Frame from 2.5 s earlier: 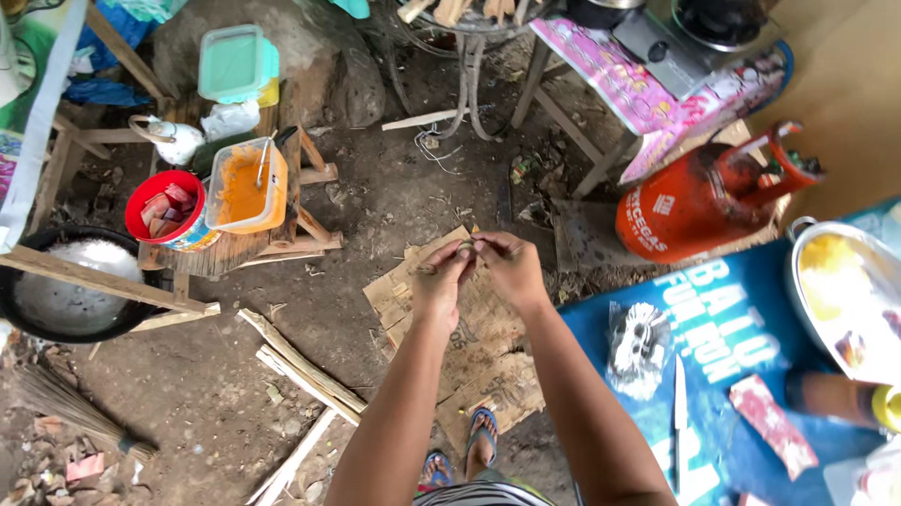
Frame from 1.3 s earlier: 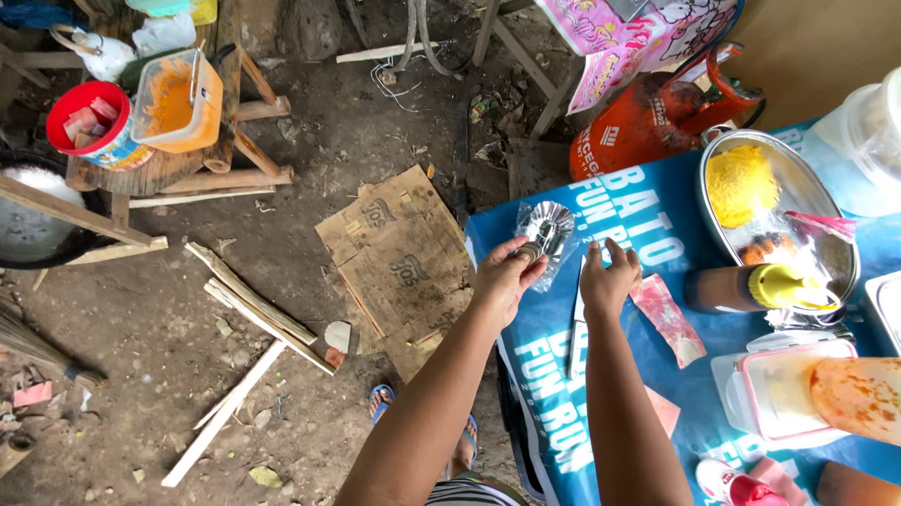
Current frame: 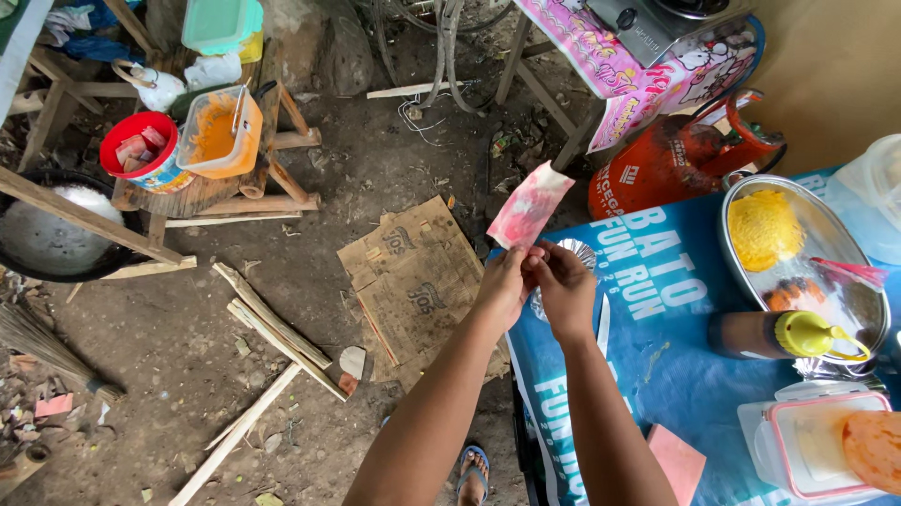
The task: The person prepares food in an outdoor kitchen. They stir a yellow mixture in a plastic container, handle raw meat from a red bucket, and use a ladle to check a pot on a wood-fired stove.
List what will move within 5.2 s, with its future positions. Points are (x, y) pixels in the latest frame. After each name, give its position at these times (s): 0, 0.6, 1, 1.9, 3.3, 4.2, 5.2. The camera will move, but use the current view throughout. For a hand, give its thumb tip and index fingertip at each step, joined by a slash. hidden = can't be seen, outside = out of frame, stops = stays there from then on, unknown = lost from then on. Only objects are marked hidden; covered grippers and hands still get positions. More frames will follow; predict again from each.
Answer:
pink banknote: (531, 207) (534, 194) (533, 212) (765, 278) (713, 259) (298, 192) (143, 187)
left hand: (521, 245)/(536, 253) (523, 239)/(535, 239) (514, 248)/(525, 255) (696, 295)/(706, 313) (649, 279)/(661, 297) (290, 216)/(304, 221) (193, 225)/(189, 218)
right hand: (536, 257)/(538, 244) (591, 247)/(591, 239) (644, 286)/(647, 281) (832, 314)/(856, 297) (809, 289)/(831, 270) (381, 201)/(382, 197) (223, 176)/(227, 182)

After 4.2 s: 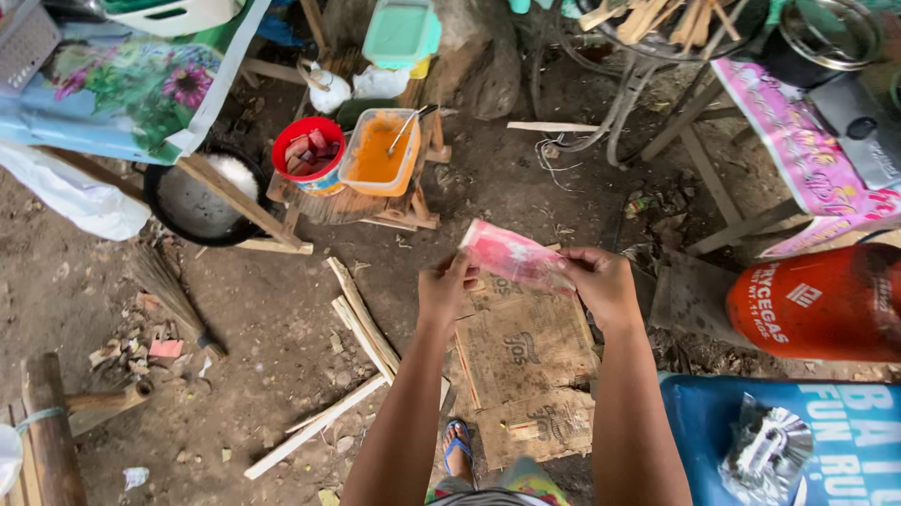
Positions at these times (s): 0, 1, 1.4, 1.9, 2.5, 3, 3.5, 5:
pink banknote: (518, 257) (340, 205) (301, 175) hidden hidden hidden hidden hidden
left hand: (466, 253)/(472, 258) (344, 215)/(341, 206) (302, 187)/(296, 179) (322, 183)/(320, 180) (423, 124)/(422, 131) (466, 98)/(471, 117) (527, 117)/(523, 118) (560, 36)/(580, 50)
right hand: (562, 263)/(561, 257) (394, 183)/(393, 187) (397, 161)/(397, 165) (408, 165)/(407, 170) (473, 146)/(467, 160) (526, 129)/(519, 149) (597, 144)/(594, 136) (616, 67)/(610, 81)

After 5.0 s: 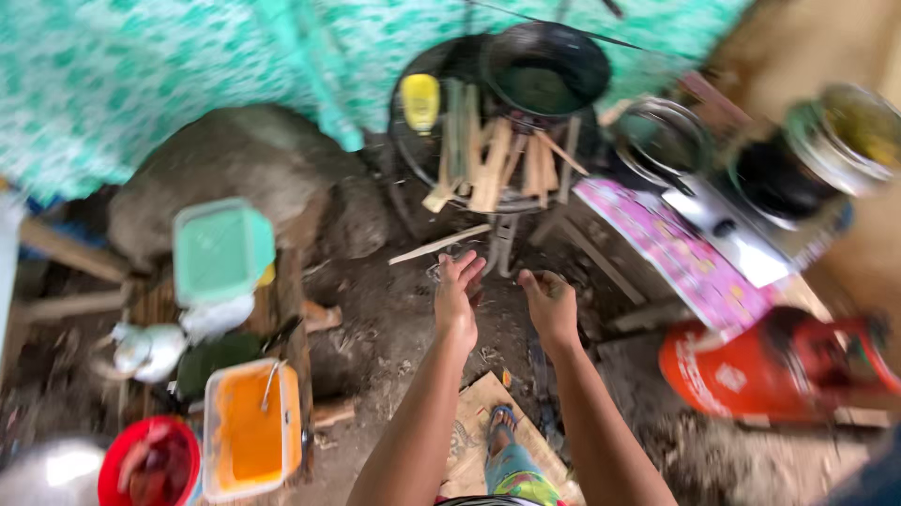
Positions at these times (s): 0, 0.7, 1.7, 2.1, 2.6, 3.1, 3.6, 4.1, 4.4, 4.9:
mesh skimmer with dark handle: outside outside outside outside outside outside outside outside outside (266, 190)
left hand: (444, 257)/(473, 251) (249, 397)/(279, 365) (20, 418)/(40, 396) outside/(6, 390) outside/(22, 322) outside outside outside outside/(44, 274) (190, 236)/(228, 234)
right hand: (525, 272)/(523, 281) (327, 324)/(335, 329) (43, 332)/(47, 322) outside outside outside (47, 249)/(64, 236) (106, 223)/(126, 213) (148, 244)/(171, 241) (342, 248)/(343, 271)

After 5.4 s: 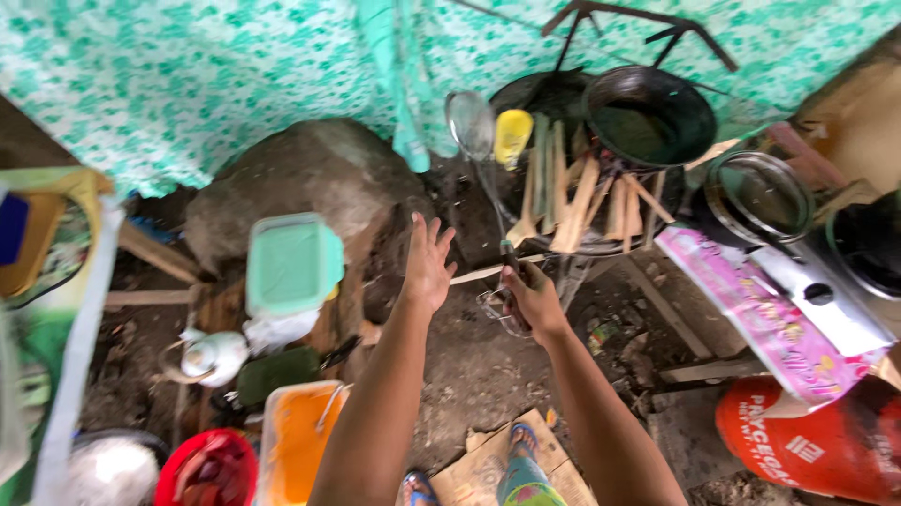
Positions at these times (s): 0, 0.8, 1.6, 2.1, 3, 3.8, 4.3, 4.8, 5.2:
mesh skimmer with dark handle: (489, 186) (702, 142) (669, 134) (705, 130) (661, 133) (651, 160) (673, 130) (685, 133) (683, 144)
left hand: (412, 216)/(434, 218) (507, 187)/(515, 190) (516, 179)/(527, 182) (514, 182)/(526, 183) (523, 181)/(538, 180) (532, 197)/(546, 194) (535, 193)/(556, 184) (556, 193)/(574, 187) (546, 196)/(561, 192)
right hand: (505, 265)/(504, 274) (682, 208)/(694, 193) (666, 193)/(657, 196) (688, 192)/(685, 180) (660, 183)/(649, 184) (647, 208)/(639, 207) (671, 193)/(655, 191) (687, 202)/(672, 195) (687, 204)/(670, 201)

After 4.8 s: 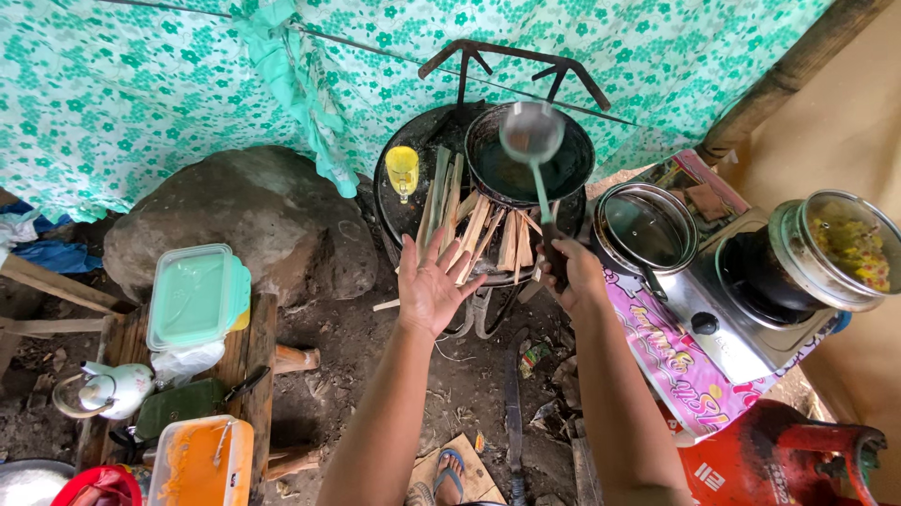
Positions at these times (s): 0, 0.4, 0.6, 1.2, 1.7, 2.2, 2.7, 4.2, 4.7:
mesh skimmer with dark handle: (538, 177) (541, 187) (543, 173) (525, 196) (353, 237) (316, 255) (288, 282) outside outside
left hand: (404, 239)/(443, 228) (399, 241)/(436, 232) (395, 243)/(435, 235) (363, 249)/(412, 233) (228, 317)/(287, 283) (172, 348)/(247, 307) (103, 383)/(191, 333) outside outside
right hand: (560, 242)/(553, 233) (563, 243)/(554, 238) (566, 244)/(557, 238) (544, 246)/(537, 248) (421, 294)/(418, 264) (383, 311)/(391, 289) (362, 318)/(371, 293) outside outside

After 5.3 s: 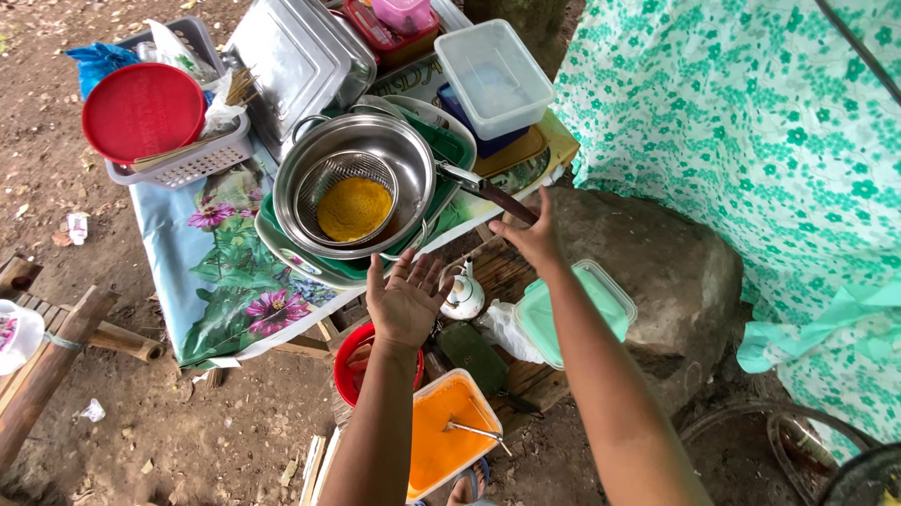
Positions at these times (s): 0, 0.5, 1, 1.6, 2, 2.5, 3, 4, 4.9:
left hand: (373, 258)/(413, 251) (393, 276)/(433, 272) (461, 342)/(510, 351) (572, 473)/(617, 492) outside outside outside (426, 386)/(451, 391) outside
right hand: (493, 224)/(543, 186) (563, 310)/(547, 318) (577, 419)/(570, 421) outside outside outside outside (532, 482)/(520, 477) outside

